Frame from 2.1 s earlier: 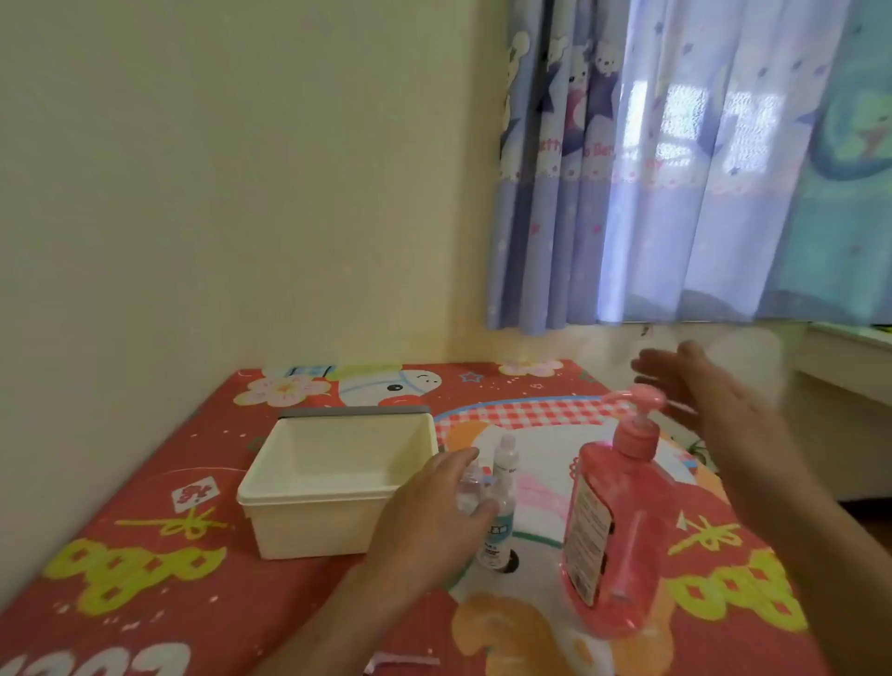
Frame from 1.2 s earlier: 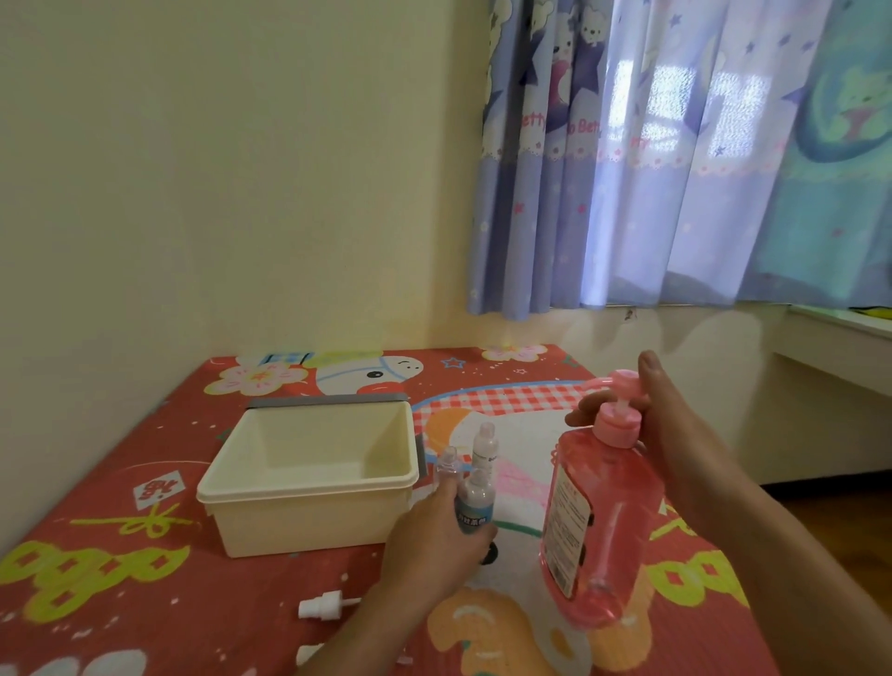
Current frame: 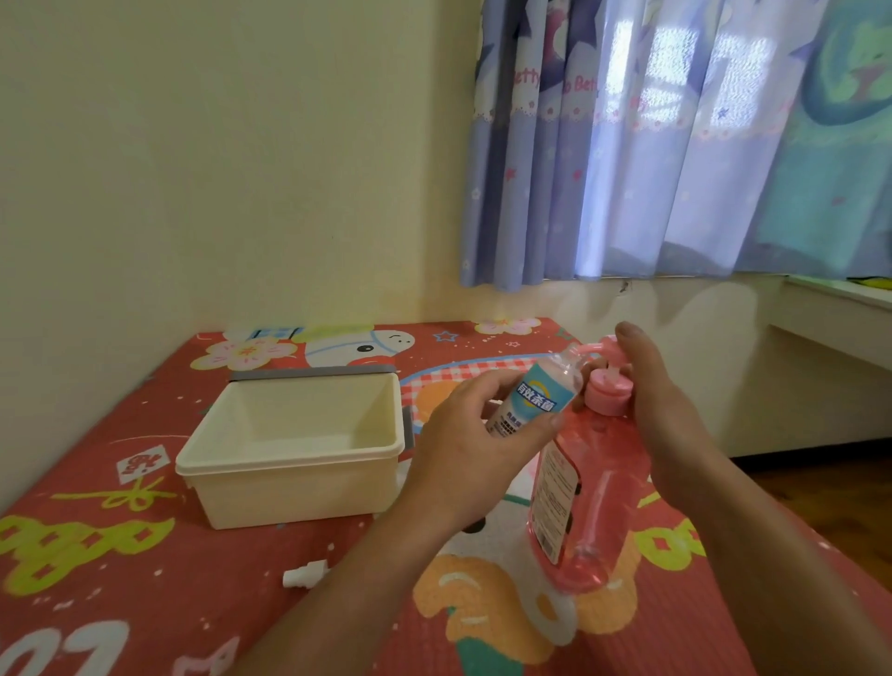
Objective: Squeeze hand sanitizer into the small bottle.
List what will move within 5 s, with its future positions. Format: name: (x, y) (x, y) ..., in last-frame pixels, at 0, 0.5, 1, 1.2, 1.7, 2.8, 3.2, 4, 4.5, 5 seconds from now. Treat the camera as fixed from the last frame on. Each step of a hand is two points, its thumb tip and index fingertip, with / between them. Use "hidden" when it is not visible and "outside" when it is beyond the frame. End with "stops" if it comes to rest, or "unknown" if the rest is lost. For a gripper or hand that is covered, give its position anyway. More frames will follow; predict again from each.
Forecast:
small clear bottle with blue label: (537, 396) (521, 380) (518, 384) (519, 382) (524, 389) (519, 390) (517, 389) stops
left hand: (562, 409)/(543, 374) (550, 394)/(528, 358) (527, 412)/(508, 368) (527, 412)/(508, 365) (527, 414)/(512, 366) (522, 423)/(497, 378) (520, 424)/(495, 379) (511, 423)/(495, 379) stops
right hand: (616, 319)/(580, 390) (614, 329)/(580, 389) (606, 335)/(576, 391) (608, 319)/(572, 390) (603, 338)/(576, 385) (607, 328)/(572, 385) (603, 329)/(571, 389) (601, 336)/(571, 391) (600, 337)/(574, 392) (602, 324)/(570, 393)

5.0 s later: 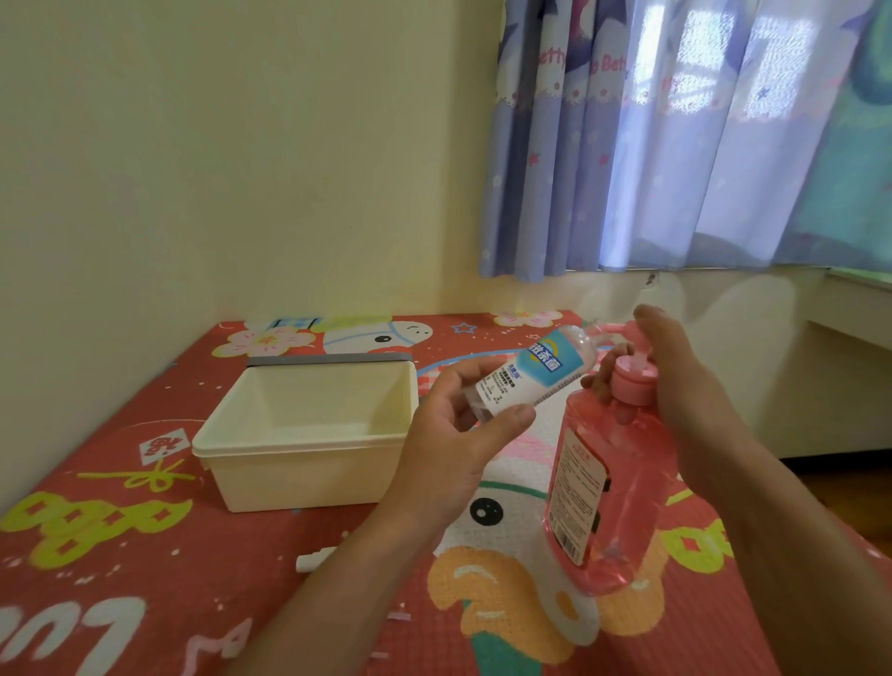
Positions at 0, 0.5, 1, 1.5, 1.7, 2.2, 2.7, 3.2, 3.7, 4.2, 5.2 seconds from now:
left hand: (529, 413)/(512, 367) (530, 414)/(515, 370) (537, 410)/(522, 371) (529, 416)/(515, 375) (523, 417)/(509, 375) (524, 416)/(510, 374) (518, 410)/(508, 378) (521, 413)/(518, 386) (521, 412)/(511, 383) stops
right hand: (632, 306)/(596, 380) (630, 317)/(599, 378) (633, 323)/(602, 375) (632, 312)/(602, 385) (629, 319)/(598, 383) (626, 323)/(602, 382) (631, 310)/(594, 380) (627, 322)/(601, 384) (627, 318)/(602, 386) (631, 307)/(600, 382) (626, 316)/(600, 384)

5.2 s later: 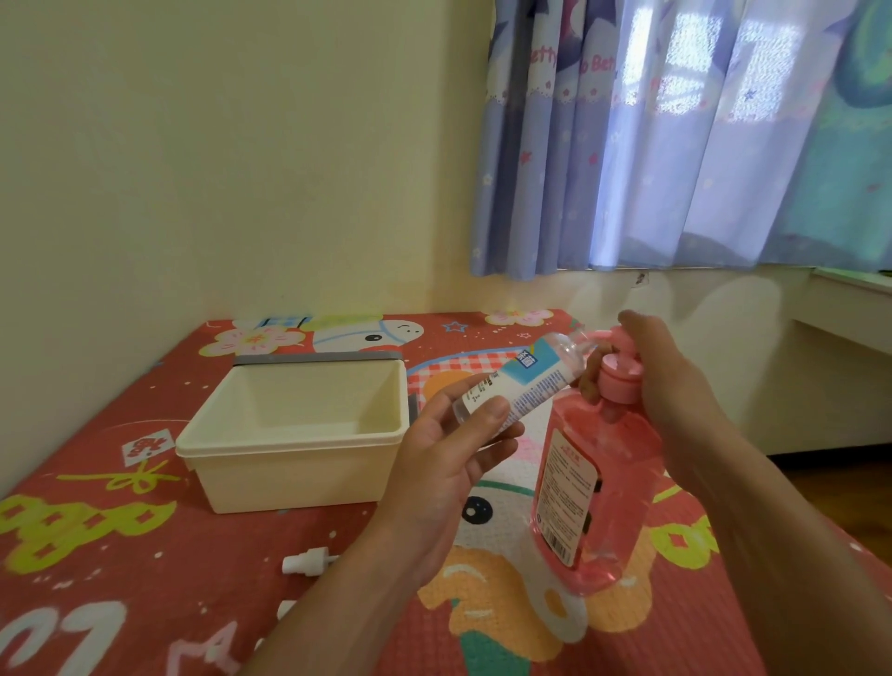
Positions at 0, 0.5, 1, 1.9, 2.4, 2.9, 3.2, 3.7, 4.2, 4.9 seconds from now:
right hand: (614, 312)/(588, 381) (616, 312)/(584, 380) (613, 326)/(581, 357) (615, 307)/(580, 376) (610, 321)/(581, 370) (611, 329)/(579, 367) (611, 324)/(585, 377) stops

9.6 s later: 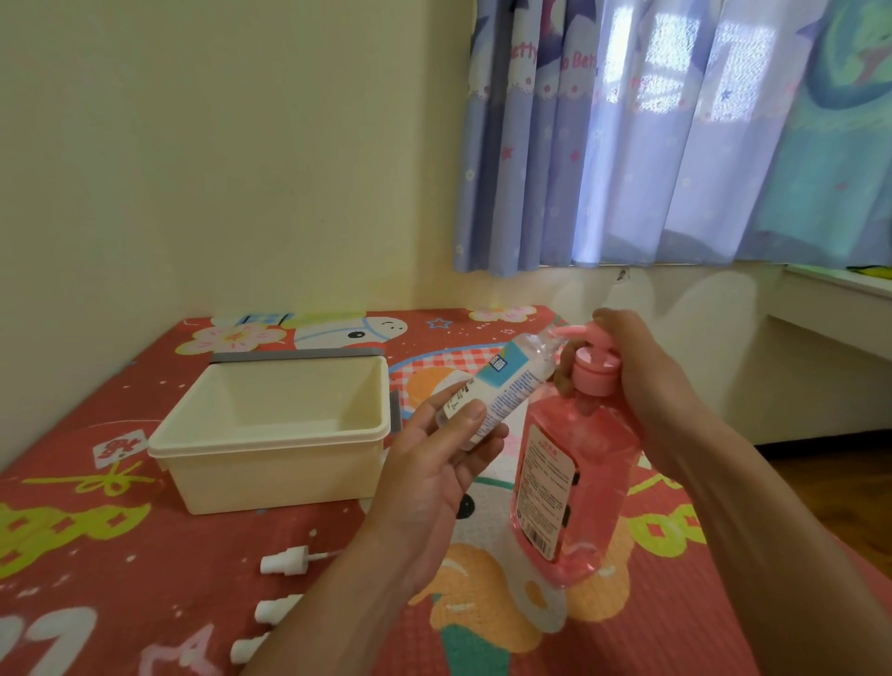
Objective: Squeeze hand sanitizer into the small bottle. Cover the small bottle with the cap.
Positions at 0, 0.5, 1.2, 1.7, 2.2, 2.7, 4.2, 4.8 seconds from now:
small clear bottle with blue label: (496, 385) (495, 386) (499, 388) (500, 385) (507, 387) (531, 394) (400, 457) (390, 498)
left hand: (482, 407)/(484, 383) (479, 408)/(482, 382) (483, 409)/(485, 383) (484, 405)/(485, 383) (498, 414)/(492, 383) (539, 436)/(528, 392) (415, 508)/(402, 457) (315, 528)/(317, 505)
right hand: (590, 308)/(558, 369) (589, 302)/(560, 370) (590, 312)/(560, 373) (589, 308)/(559, 370) (596, 296)/(562, 378) (595, 290)/(556, 370) (380, 475)/(403, 423) (373, 507)/(386, 466)

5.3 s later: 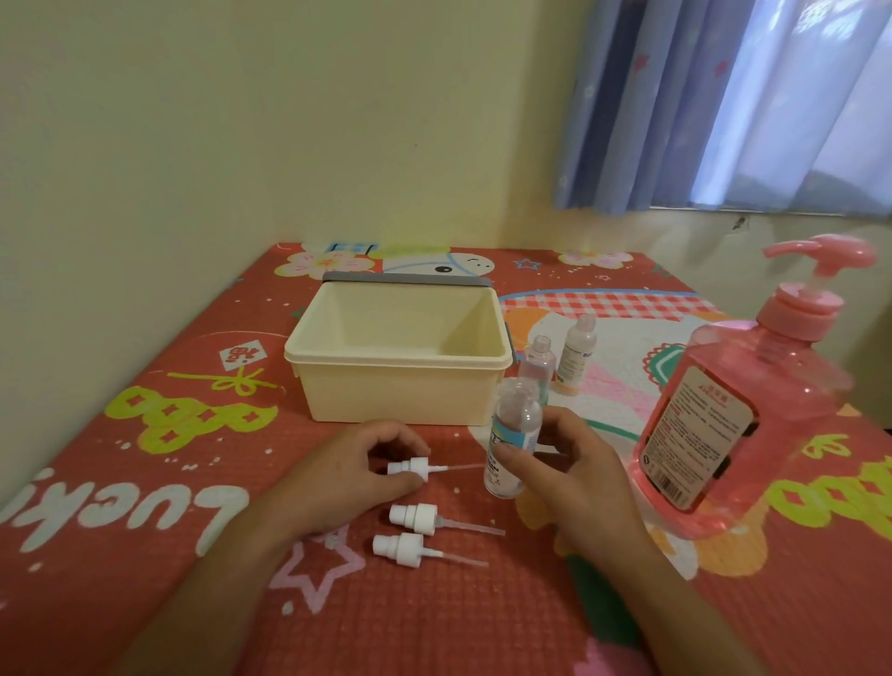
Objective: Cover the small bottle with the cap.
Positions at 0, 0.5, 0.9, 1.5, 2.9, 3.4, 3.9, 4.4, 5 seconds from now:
small clear bottle with blue label: (511, 439) (505, 447) (491, 449) (486, 449) (455, 436) (450, 432) (443, 428) (423, 421) (394, 415)
white spray cap with tube: (413, 468) (406, 379) (402, 363) (450, 356) (460, 378) (453, 373) (448, 368) (426, 361) (393, 357)
left hand: (425, 474)/(431, 454) (414, 394)/(414, 370) (404, 368)/(414, 345) (462, 364)/(469, 343) (505, 399)/(491, 370) (472, 388)/(463, 363) (462, 380)/(452, 357) (423, 372)/(416, 338) (369, 382)/(389, 397)
right hand: (496, 447)/(514, 409) (489, 458)/(502, 419) (475, 458)/(488, 419) (467, 457)/(483, 420) (441, 436)/(454, 393) (434, 437)/(448, 405) (427, 433)/(442, 407) (403, 427)/(425, 400) (373, 425)/(405, 398)

